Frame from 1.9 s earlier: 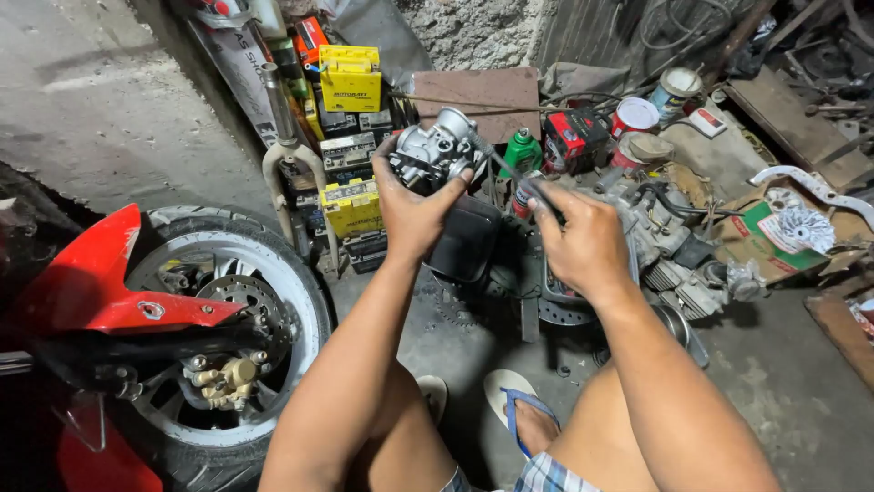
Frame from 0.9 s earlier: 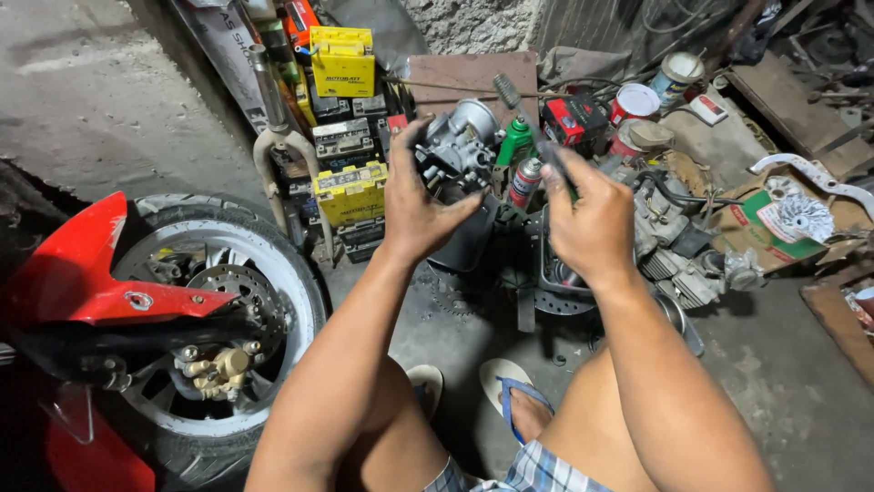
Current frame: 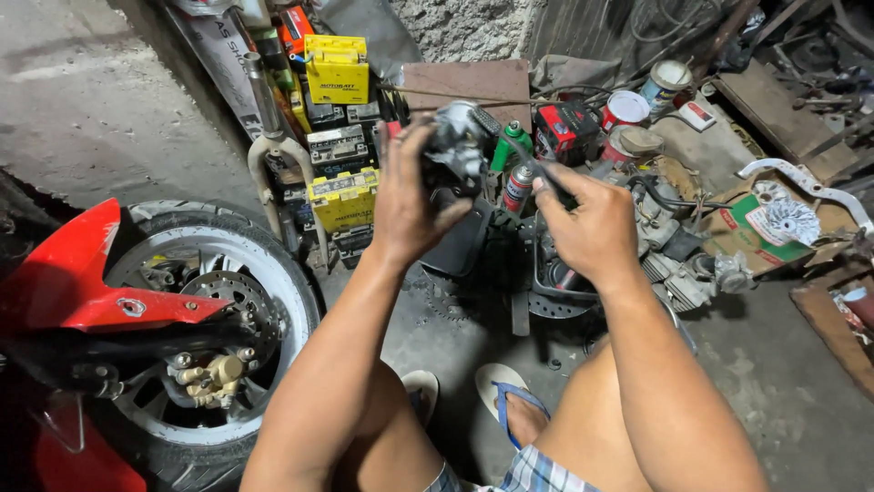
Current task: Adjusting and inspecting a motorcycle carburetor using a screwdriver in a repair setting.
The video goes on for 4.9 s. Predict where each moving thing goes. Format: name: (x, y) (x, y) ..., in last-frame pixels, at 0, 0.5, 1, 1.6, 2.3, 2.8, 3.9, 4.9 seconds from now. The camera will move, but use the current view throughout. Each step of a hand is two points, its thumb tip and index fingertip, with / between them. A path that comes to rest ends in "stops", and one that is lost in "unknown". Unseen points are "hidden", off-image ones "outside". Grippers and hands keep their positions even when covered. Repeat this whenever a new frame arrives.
silver metal carburetor: (455, 145) (426, 145) (422, 151) (420, 150) (419, 151) (439, 157) (421, 144) (429, 147)
small dark-handled brush: (524, 154) (498, 163) (489, 167) (486, 170) (512, 151) (497, 158) (494, 171) (505, 164)
left hand: (470, 203)/(434, 126) (468, 180)/(388, 123) (444, 157)/(396, 148) (403, 138)/(399, 152) (392, 136)/(407, 148) (421, 146)/(413, 160) (390, 150)/(378, 164) (405, 149)/(389, 160)
right hand: (538, 185)/(538, 171) (516, 191)/(511, 175) (508, 194)/(501, 179) (515, 199)/(506, 182) (527, 182)/(522, 167) (516, 180)/(507, 178) (517, 191)/(516, 185) (521, 180)/(520, 175)

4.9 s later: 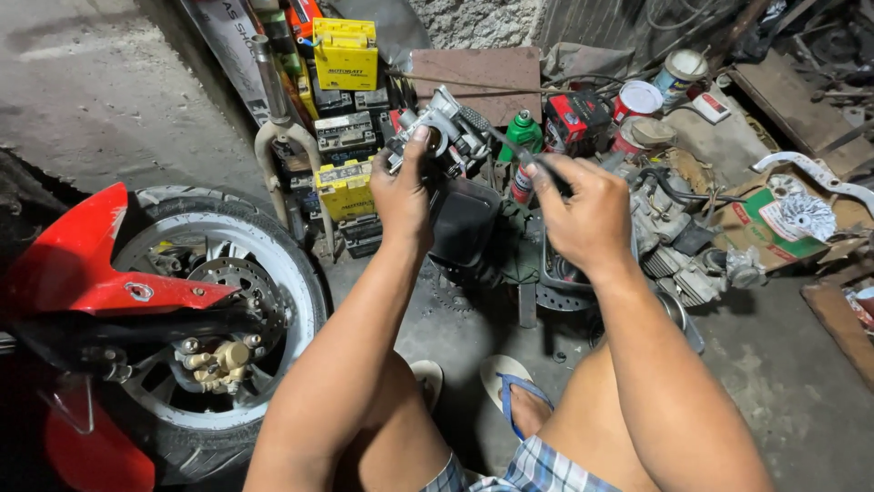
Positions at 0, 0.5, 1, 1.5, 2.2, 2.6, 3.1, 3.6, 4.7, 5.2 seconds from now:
silver metal carburetor: (438, 134) (427, 133) (439, 135) (444, 144) (447, 144) (450, 147) (457, 144) (474, 164) (490, 165) (500, 176)
left hand: (414, 135)/(397, 147) (394, 135)/(383, 149) (431, 134)/(409, 143) (436, 138)/(416, 150) (449, 133)/(424, 148) (454, 138)/(426, 151) (445, 132)/(430, 151) (445, 131)/(456, 141) (475, 138)/(461, 153) (528, 203)/(492, 169)
right hand: (534, 169)/(533, 164) (536, 176)/(536, 168) (525, 177)/(521, 173) (528, 177)/(526, 176) (526, 181)/(524, 177) (523, 181)/(525, 176) (513, 188)/(529, 160) (526, 188)/(537, 149) (516, 173)/(527, 152) (538, 163)/(534, 153)

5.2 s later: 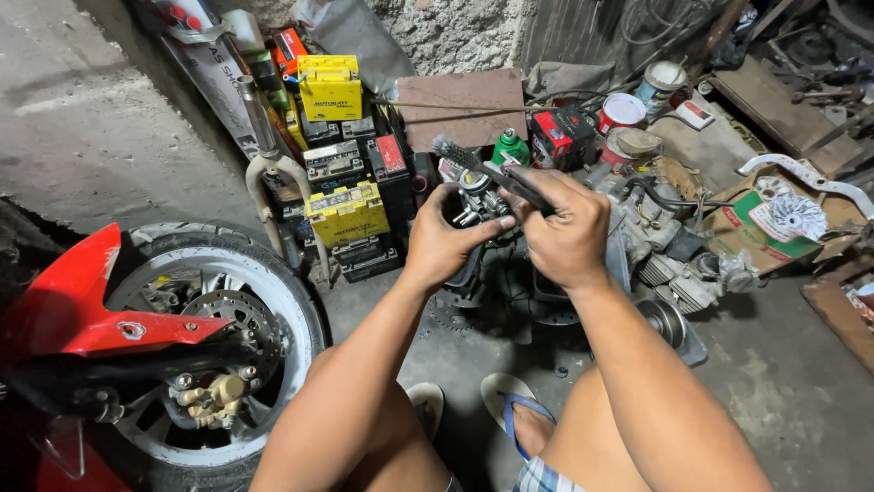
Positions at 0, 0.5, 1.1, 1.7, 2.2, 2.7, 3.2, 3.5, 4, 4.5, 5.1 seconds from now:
silver metal carburetor: (477, 200) (470, 194) (437, 162) (429, 161) (439, 168) (433, 170) (440, 173) (440, 175) (424, 166) (429, 167) (437, 170)
small dark-handled brush: (494, 175) (473, 181) (513, 155) (492, 175) (502, 175) (499, 176) (501, 176) (497, 175) (493, 165) (497, 181) (486, 185)
left hand: (507, 224)/(471, 192) (496, 200)/(464, 191) (449, 180)/(412, 163) (449, 179)/(394, 145) (468, 193)/(400, 140) (465, 190)/(395, 145) (475, 186)/(413, 154) (468, 183)/(419, 161) (441, 172)/(397, 158) (415, 158)/(416, 160) (433, 163)/(424, 164)
right hand: (511, 185)/(506, 177) (497, 197)/(496, 176) (532, 182)/(523, 194) (518, 193)/(522, 197) (519, 189)/(522, 191) (521, 196)/(529, 196) (518, 196)/(525, 194) (515, 192)/(521, 195) (512, 187)/(518, 191) (513, 197)/(521, 198) (505, 201)/(511, 198)

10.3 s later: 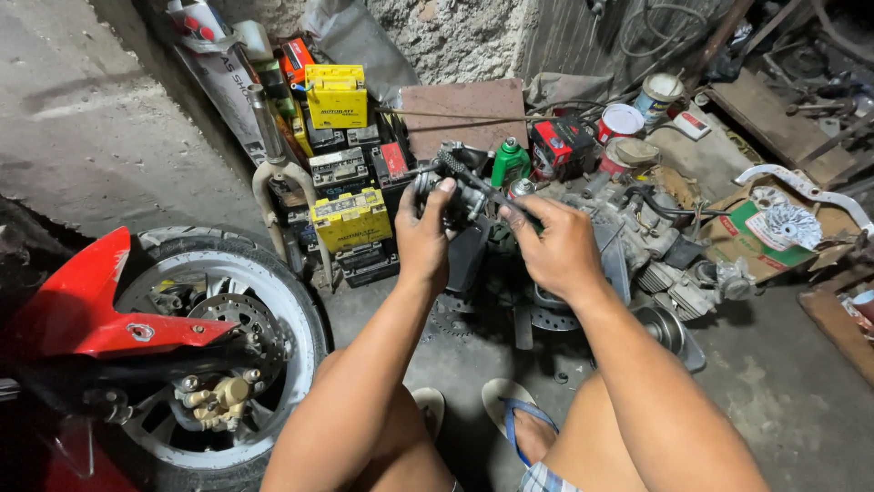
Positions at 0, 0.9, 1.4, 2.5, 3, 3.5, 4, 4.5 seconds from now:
silver metal carburetor: (452, 186) (445, 174) (443, 173) (451, 173) (433, 187) (451, 201) (440, 189) (450, 198)
small dark-handled brush: (493, 193) (507, 180) (514, 174) (533, 167) (520, 215) (533, 217) (527, 229) (536, 211)
left hand: (455, 174)/(434, 172) (419, 170)/(423, 173) (425, 176)/(417, 169) (435, 200)/(420, 151) (432, 201)/(420, 159) (454, 240)/(442, 171) (449, 224)/(429, 157) (459, 237)/(439, 161)
right hand: (507, 209)/(506, 210) (523, 198)/(523, 201) (529, 193)/(527, 200) (551, 188)/(550, 192) (539, 228)/(549, 228) (557, 233)/(561, 229) (554, 232)/(562, 262) (545, 224)/(550, 222)

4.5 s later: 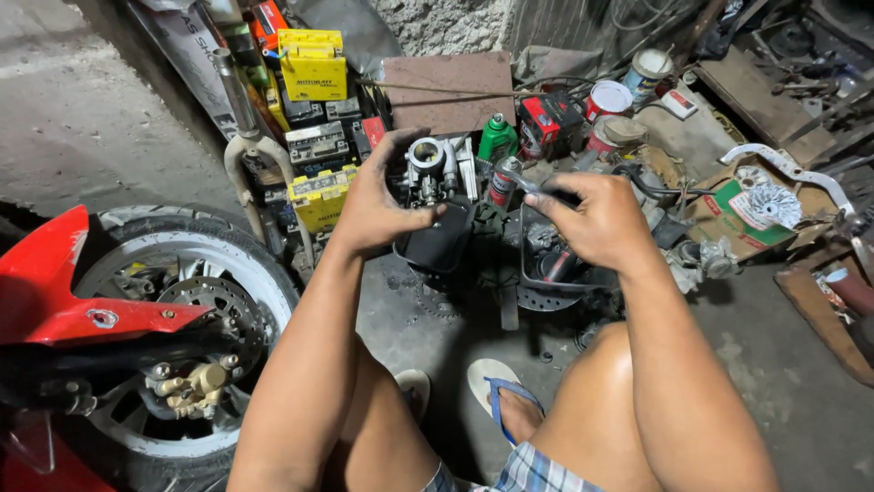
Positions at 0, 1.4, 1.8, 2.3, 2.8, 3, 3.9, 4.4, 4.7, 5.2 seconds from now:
silver metal carburetor: (433, 171) (435, 174) (427, 165) (446, 177) (426, 164) (419, 157) (442, 169) (433, 175) (427, 166) (440, 169)
left hand: (443, 212)/(421, 130) (406, 173)/(430, 148) (416, 180)/(417, 138) (454, 219)/(438, 135) (434, 209)/(420, 132) (430, 199)/(406, 122) (457, 212)/(428, 127) (412, 174)/(427, 145) (403, 180)/(399, 144) (405, 148)/(428, 156)
right hand: (532, 199)/(537, 197) (532, 185)/(543, 189) (541, 197)/(561, 230) (557, 207)/(558, 208) (546, 191)/(554, 222) (540, 201)/(547, 225) (543, 195)/(531, 194) (533, 194)/(535, 176) (541, 206)/(536, 192) (530, 188)/(533, 176)

